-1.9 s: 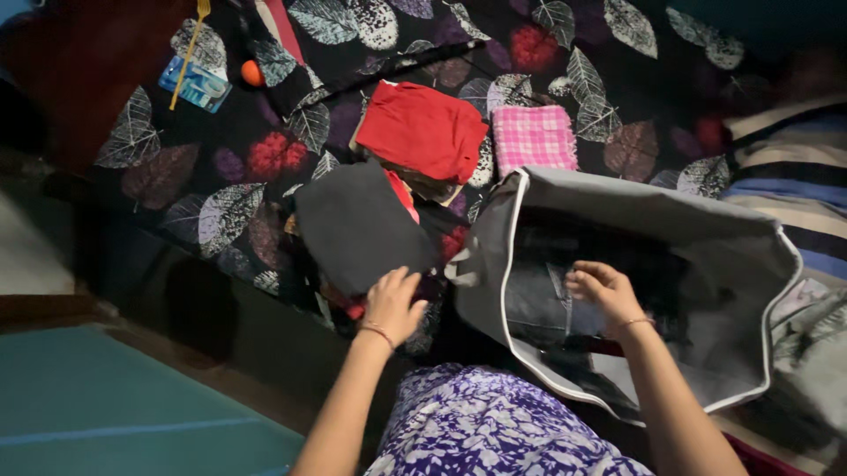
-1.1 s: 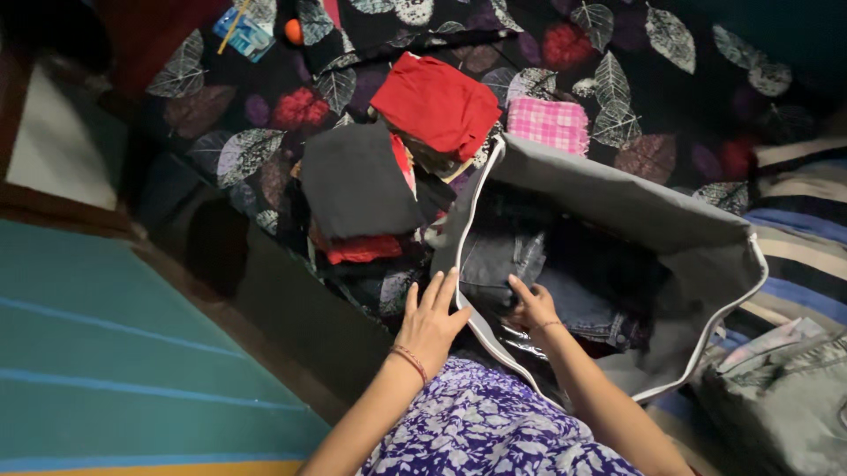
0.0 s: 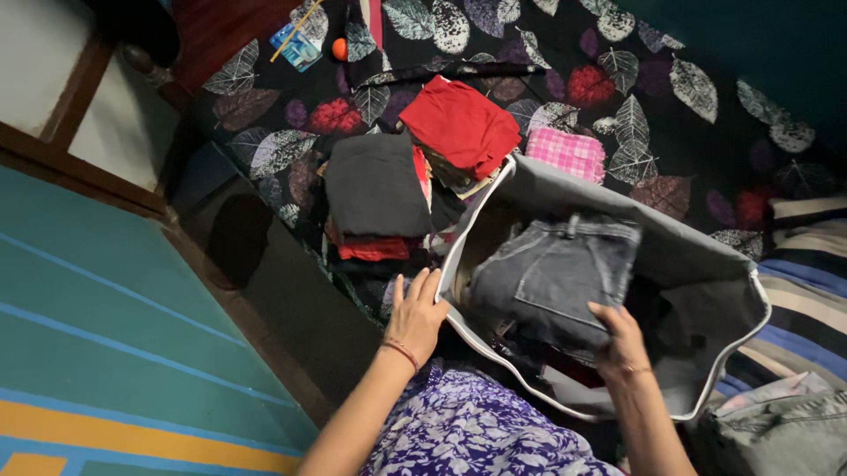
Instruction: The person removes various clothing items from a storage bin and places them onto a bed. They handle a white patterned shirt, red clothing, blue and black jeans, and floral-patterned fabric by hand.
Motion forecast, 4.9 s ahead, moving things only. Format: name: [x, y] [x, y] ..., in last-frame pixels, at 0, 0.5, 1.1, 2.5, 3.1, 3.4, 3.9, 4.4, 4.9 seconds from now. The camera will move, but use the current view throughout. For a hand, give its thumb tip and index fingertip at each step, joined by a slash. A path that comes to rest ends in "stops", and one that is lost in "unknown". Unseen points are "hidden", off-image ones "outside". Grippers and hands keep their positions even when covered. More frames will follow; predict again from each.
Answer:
folded black-grey jeans: [556, 280] [565, 283] [499, 299] [380, 155] [447, 111] [453, 107] [452, 140] [450, 126] [450, 126]
folded blue jeans: [644, 304] [644, 304] [644, 304] [644, 304] [644, 304] [644, 304] [644, 304] [644, 304] [593, 306]
left hand: [441, 311]/[443, 308] [442, 271]/[478, 275] [443, 313]/[447, 282] [364, 171]/[355, 162] [432, 128]/[430, 130] [435, 136]/[432, 137] [440, 180]/[432, 176] [436, 195]/[435, 193] [446, 196]/[448, 184]
right hand: [592, 306]/[590, 298] [664, 355]/[632, 315] [568, 356]/[558, 314] [538, 343]/[546, 333] [544, 348]/[553, 341] [551, 349]/[560, 342] [544, 342]/[555, 335] [541, 337]/[554, 331] [540, 356]/[556, 323]

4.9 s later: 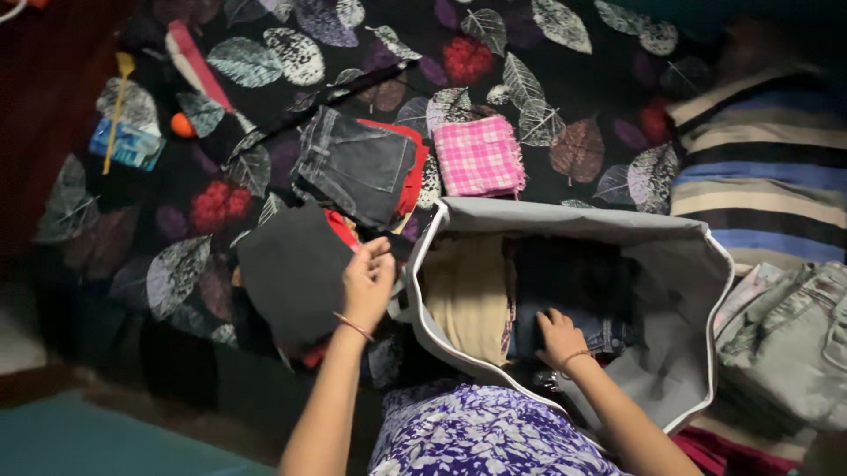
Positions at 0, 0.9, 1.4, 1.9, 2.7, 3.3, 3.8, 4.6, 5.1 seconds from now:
folded blue jeans: [573, 297] [575, 294] [614, 314] [706, 412] [615, 411] [492, 320] [390, 262] [297, 166] [326, 161]
grey fabric storage bin: [569, 317] [577, 302] [581, 312] [534, 311] stops
left hand: [391, 259]/[385, 242] [521, 404]/[513, 375] [585, 390]/[555, 338] [580, 400]/[586, 357] [492, 379]/[519, 344] [327, 335]/[411, 294] [380, 309]/[413, 292] [310, 208]/[325, 197] [336, 208]/[336, 206]
right hand: [539, 352]/[539, 313] [568, 317]/[557, 296] [644, 303]/[641, 276] [612, 439]/[594, 373] [657, 363]/[652, 291] [582, 316]/[571, 287] [482, 307]/[496, 261] [535, 319]/[533, 300] [544, 324]/[541, 307]

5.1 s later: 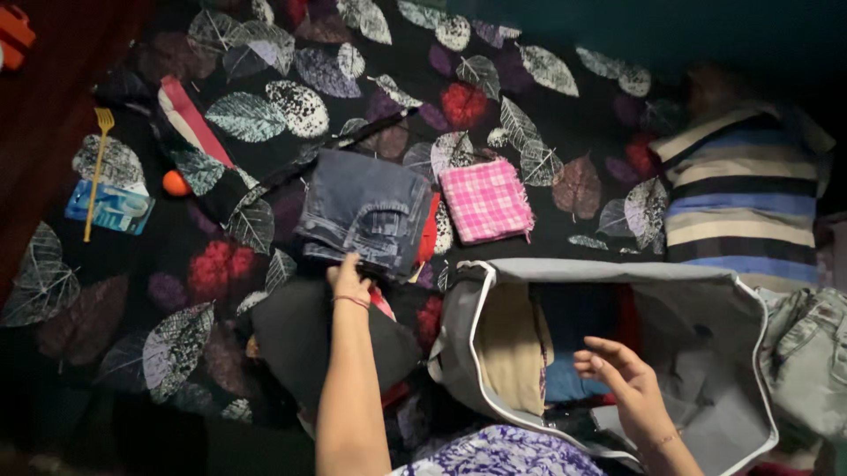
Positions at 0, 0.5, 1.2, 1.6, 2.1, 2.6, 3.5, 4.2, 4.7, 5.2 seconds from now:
khaki trousers with plaid fabric: [512, 346] [512, 346] [512, 346] [512, 346] [512, 346] [512, 346] [500, 320] [496, 314] [513, 318] [640, 369]
grey fabric storage bin: [609, 364] [609, 364] [609, 364] [609, 364] [632, 357] [633, 354] [631, 339] [635, 338] [630, 338] [620, 327]
left hand: [354, 248]/[351, 244] [368, 266]/[364, 258] [404, 286]/[404, 276] [452, 329]/[441, 306] [536, 428]/[533, 398] [526, 443]/[525, 436] [530, 464]/[530, 460] [529, 467]/[528, 462] [529, 461]/[526, 455] [552, 444]/[531, 427]
right hand: [596, 361]/[587, 342] [587, 352]/[580, 334] [579, 357]/[573, 341] [581, 348]/[571, 334] [571, 331]/[557, 318] [544, 314]/[534, 306] [503, 320]/[519, 312] [487, 329]/[492, 309] [527, 297]/[524, 296] [668, 345]/[636, 325]

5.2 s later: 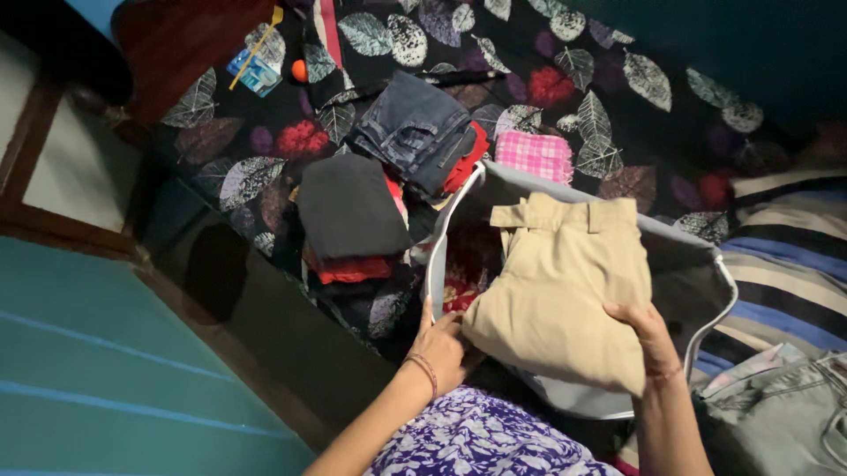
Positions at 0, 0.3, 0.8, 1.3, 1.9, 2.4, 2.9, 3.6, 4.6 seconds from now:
khaki trousers with plaid fabric: [562, 291] [573, 311] [506, 323] [433, 237] [320, 127] [381, 44] [403, 121] [412, 109] [412, 109]
grey fabric storage bin: [580, 288] [571, 297] [571, 297] [571, 297] [571, 297] [571, 297] [571, 297] [571, 297] [544, 290]
left hand: [479, 359]/[469, 343] [457, 306]/[482, 311] [424, 295]/[437, 293] [395, 273]/[395, 247] [310, 174]/[307, 167] [370, 97]/[376, 93] [396, 177]/[387, 179] [400, 199]/[377, 192] [481, 310]/[491, 278]
right hand: [613, 309]/[596, 294] [630, 330]/[612, 320] [536, 342]/[531, 302] [518, 304]/[521, 256] [520, 309]/[525, 290] [513, 338]/[527, 322] [524, 358]/[541, 345] [524, 340]/[538, 326] [573, 333]/[579, 310]

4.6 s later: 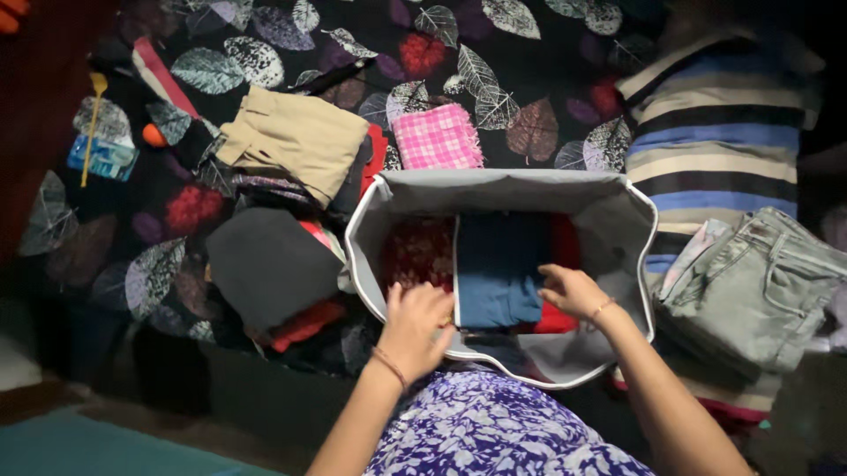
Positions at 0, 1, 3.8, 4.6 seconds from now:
teal garment with white trim: [503, 268] [495, 269] outside [788, 274]
grey fabric storage bin: [500, 275] [525, 260] [567, 284] [567, 284]
left hand: [448, 325]/[446, 291] [467, 391]/[469, 392] [564, 416]/[561, 400] [577, 415]/[570, 399]
right hand: [542, 294]/[540, 269] [505, 235]/[498, 200] outside [720, 293]/[731, 294]

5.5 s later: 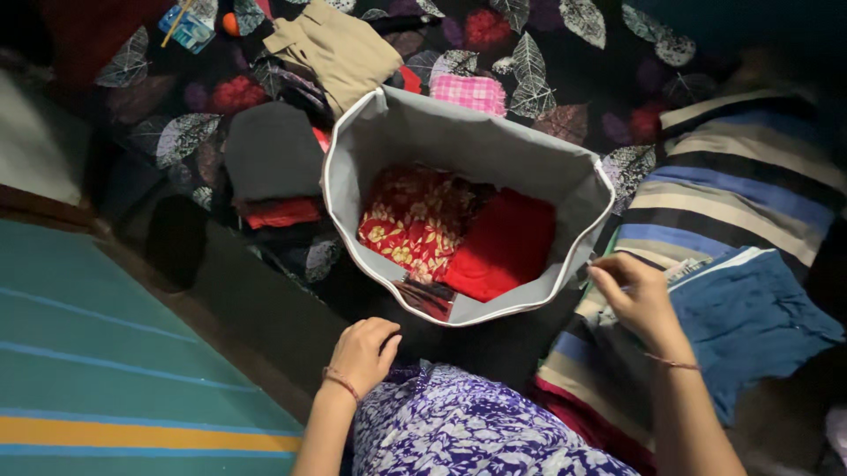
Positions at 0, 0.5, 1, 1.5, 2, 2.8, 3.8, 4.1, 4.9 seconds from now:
folded red garment: [503, 245] [503, 245] [503, 245] [503, 245] [503, 245] [511, 231] [337, 207] [239, 242] [107, 260]
grey fabric storage bin: [466, 205] [466, 205] [459, 227] [460, 222] [500, 226] stops
left hand: [398, 339]/[397, 332] [358, 327]/[359, 314] [304, 321]/[307, 310] [304, 316]/[307, 305] [310, 319]/[309, 307] [312, 324]/[309, 312] [386, 315]/[333, 235] [321, 304]/[312, 262] [140, 297]/[119, 274]
right hand: [595, 272]/[597, 269] [475, 360]/[471, 320] [453, 349]/[462, 347] [440, 325]/[445, 312] [481, 290]/[480, 289] [489, 275]/[490, 272] [451, 211]/[450, 162] [367, 247]/[357, 190] [465, 227]/[458, 217]

